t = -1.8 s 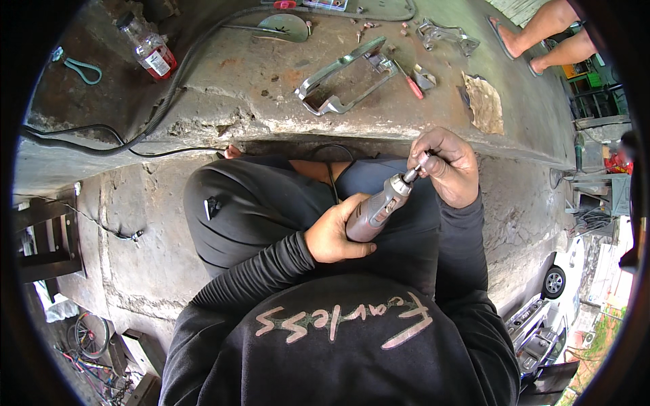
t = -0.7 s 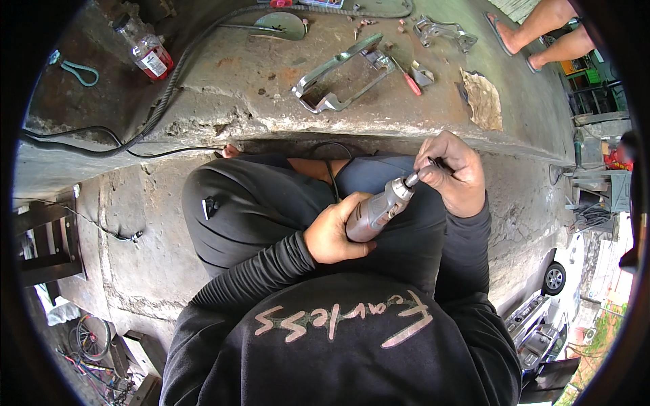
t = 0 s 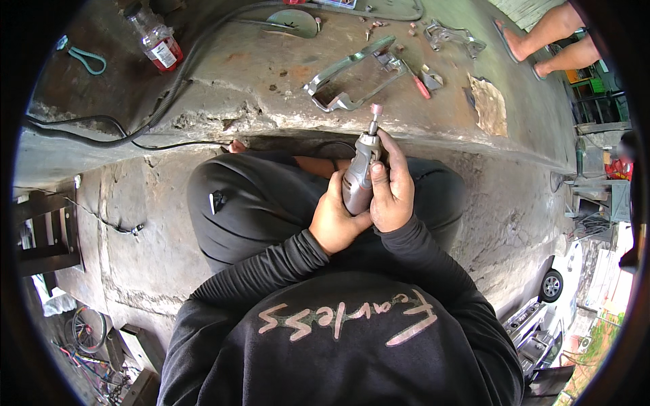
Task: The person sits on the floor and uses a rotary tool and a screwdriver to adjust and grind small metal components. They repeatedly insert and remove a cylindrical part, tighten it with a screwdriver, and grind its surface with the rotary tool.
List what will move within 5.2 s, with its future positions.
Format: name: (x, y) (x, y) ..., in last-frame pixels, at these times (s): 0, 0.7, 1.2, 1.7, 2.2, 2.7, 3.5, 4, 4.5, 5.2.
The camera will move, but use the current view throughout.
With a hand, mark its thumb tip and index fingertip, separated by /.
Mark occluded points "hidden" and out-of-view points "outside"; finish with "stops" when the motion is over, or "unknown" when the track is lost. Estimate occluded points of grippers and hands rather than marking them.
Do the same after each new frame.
grey and orange rotary tool: (361, 175) (363, 178) (372, 177) (381, 190) (398, 176) (447, 143) (442, 168) (442, 138) (442, 133) (435, 138)
left hand: (374, 213)/(346, 169) (375, 216)/(350, 168) (375, 222)/(355, 163) (362, 200)/(350, 166) (326, 155)/(312, 129) (431, 219)/(415, 159) (405, 237)/(410, 226) (415, 232)/(430, 203) (418, 234)/(429, 208) unknown
right hand: (374, 161)/(380, 129) (380, 149)/(376, 138) (391, 170)/(363, 161) (402, 170)/(378, 171) (397, 181)/(396, 150) (469, 128)/(444, 113) (438, 179)/(434, 158) (432, 152)/(427, 127) (433, 148)/(434, 126) (424, 154)/(430, 127)

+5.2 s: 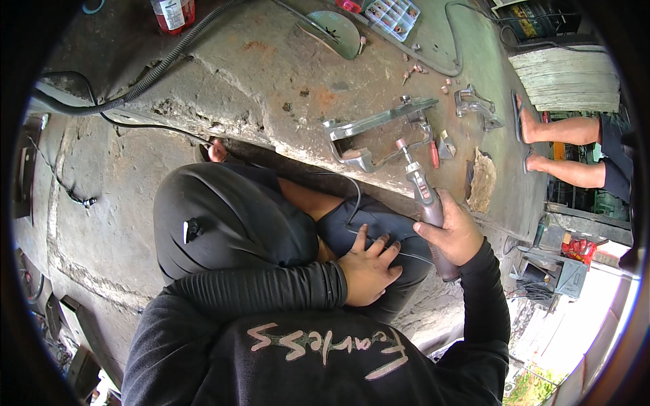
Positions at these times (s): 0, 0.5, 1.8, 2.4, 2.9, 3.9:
grey and orange rotary tool: (431, 213) (423, 217) (450, 238) (429, 247) (421, 251) (398, 252)
large silver metal frame bracket: (380, 123) (380, 123) (380, 123) (380, 123) (375, 107) (360, 99)
right hand: (416, 227)/(429, 200) (411, 231)/(426, 199) (465, 246)/(444, 207) (455, 246)/(428, 216) (428, 267)/(408, 239) (391, 277)/(398, 238)

